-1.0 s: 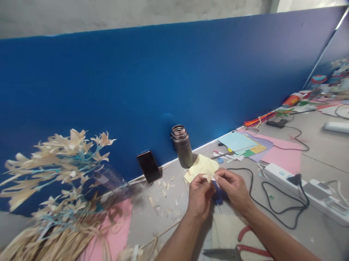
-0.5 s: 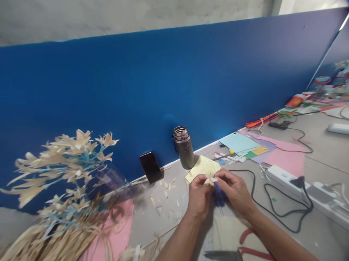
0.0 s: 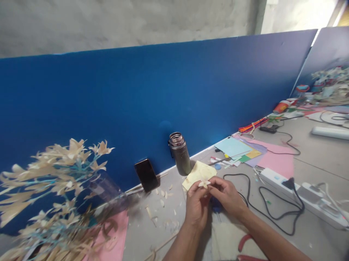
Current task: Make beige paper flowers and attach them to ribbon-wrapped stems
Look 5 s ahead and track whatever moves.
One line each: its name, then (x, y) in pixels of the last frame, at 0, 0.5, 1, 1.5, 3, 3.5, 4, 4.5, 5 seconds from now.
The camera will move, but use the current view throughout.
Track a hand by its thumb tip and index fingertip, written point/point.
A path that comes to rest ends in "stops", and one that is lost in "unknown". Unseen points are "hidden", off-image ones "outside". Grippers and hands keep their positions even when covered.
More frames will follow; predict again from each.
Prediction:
left hand: (208, 187)/(202, 183) (207, 185)/(210, 184) (209, 185)/(208, 184) (206, 183)/(207, 182) (203, 181)/(206, 194) (206, 184)/(207, 183) (207, 185)/(207, 186) stops
right hand: (208, 187)/(208, 191) (212, 181)/(212, 187) (210, 183)/(210, 189) (210, 183)/(210, 188) (214, 179)/(214, 183) (212, 182)/(211, 184) (212, 185)/(210, 190) (211, 185)/(211, 192) (213, 184)/(211, 193)

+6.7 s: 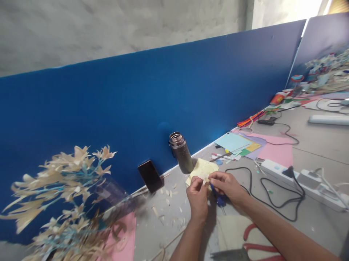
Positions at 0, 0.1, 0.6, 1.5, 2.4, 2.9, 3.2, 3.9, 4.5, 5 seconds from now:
small beige paper flower: (206, 181) (206, 181) (207, 180) (193, 177) (200, 182) (200, 182) (194, 182) (182, 221) (189, 225) (189, 224)
left hand: (207, 181)/(208, 188) (208, 181)/(206, 191) (209, 180)/(206, 188) (201, 177)/(195, 174) (202, 184)/(202, 186) (202, 185)/(202, 188) (198, 182)/(198, 187) (188, 221)/(188, 227) (193, 226)/(193, 230) (193, 228)/(193, 232)
right hand: (209, 180)/(208, 181) (209, 180)/(208, 182) (208, 181)/(207, 179) (197, 179)/(193, 174) (201, 184)/(201, 180) (201, 188)/(200, 182) (205, 180)/(204, 179) (203, 192)/(203, 196) (203, 197)/(199, 200) (203, 198)/(199, 201)

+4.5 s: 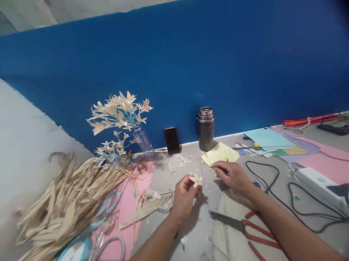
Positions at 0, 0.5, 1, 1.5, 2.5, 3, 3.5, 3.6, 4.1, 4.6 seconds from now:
small beige paper flower: (197, 181) (197, 181) (197, 181) (197, 181) (204, 186) (206, 189) (203, 187) (203, 187) stops
left hand: (201, 183)/(199, 186) (199, 185)/(198, 188) (199, 185)/(199, 189) (200, 184)/(199, 188) (199, 186)/(201, 187) (201, 191)/(203, 192) (200, 189)/(200, 189) (200, 190)/(201, 189) (200, 187)/(200, 178) (200, 188)/(201, 192)
right hand: (216, 169)/(211, 170) (215, 169)/(210, 171) (215, 170)/(210, 171) (214, 170)/(209, 172) (207, 184)/(208, 188) (207, 185)/(209, 191) (207, 182)/(210, 191) (207, 180)/(210, 191) (207, 183)/(210, 189) (206, 184)/(209, 191)

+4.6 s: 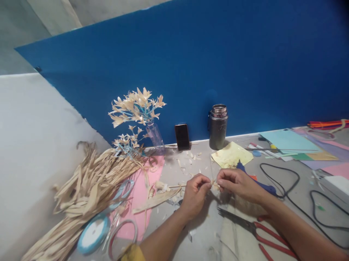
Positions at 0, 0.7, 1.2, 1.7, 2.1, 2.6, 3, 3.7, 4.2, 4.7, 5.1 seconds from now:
small beige paper flower: (215, 186) (208, 179) (208, 179) (210, 182) (214, 185) (214, 185) (209, 179) (187, 173) (188, 175) (195, 181) (186, 174)
left hand: (210, 184)/(211, 188) (210, 180)/(208, 184) (211, 180)/(209, 183) (212, 182)/(210, 187) (212, 183)/(216, 187) (211, 186)/(216, 187) (211, 182)/(211, 185) (189, 177)/(187, 180) (190, 179)/(187, 183) (193, 185)/(193, 188) (191, 177)/(188, 183)
right hand: (217, 181)/(219, 188) (217, 181)/(219, 187) (217, 182)/(219, 188) (218, 176)/(217, 184) (217, 180)/(220, 187) (217, 180)/(220, 186) (219, 178)/(218, 179) (230, 168)/(234, 178) (220, 173)/(223, 178) (219, 173)/(221, 180) (219, 174)/(218, 179)

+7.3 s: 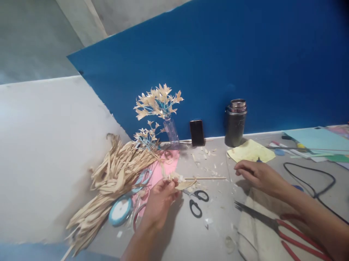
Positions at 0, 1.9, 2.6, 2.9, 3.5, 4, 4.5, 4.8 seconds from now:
small beige paper flower: (173, 178) (176, 173) (187, 166) (189, 165) (190, 168) (194, 170) stops
left hand: (175, 182)/(173, 185) (179, 176)/(177, 179) (191, 167)/(186, 170) (191, 168)/(188, 169) (189, 173)/(190, 174) (192, 173)/(191, 173) stops

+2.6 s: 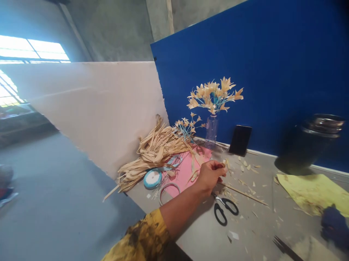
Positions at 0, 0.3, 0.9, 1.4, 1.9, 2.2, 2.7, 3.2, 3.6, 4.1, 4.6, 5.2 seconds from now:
small beige paper flower: (226, 166) (230, 166) (231, 169) (234, 174) (233, 173) (233, 173) (232, 173) (233, 173) (228, 168) (237, 179) (240, 185) (245, 192)
left hand: (232, 169)/(224, 169) (231, 170)/(227, 170) (227, 174)/(229, 174) (231, 175)/(230, 175) (230, 175)/(229, 175) (230, 176)/(230, 176) (230, 176)/(228, 176) (232, 175)/(229, 176) (229, 172)/(226, 172) (237, 182)/(233, 180) (242, 189)/(237, 187) (259, 203)/(246, 195)

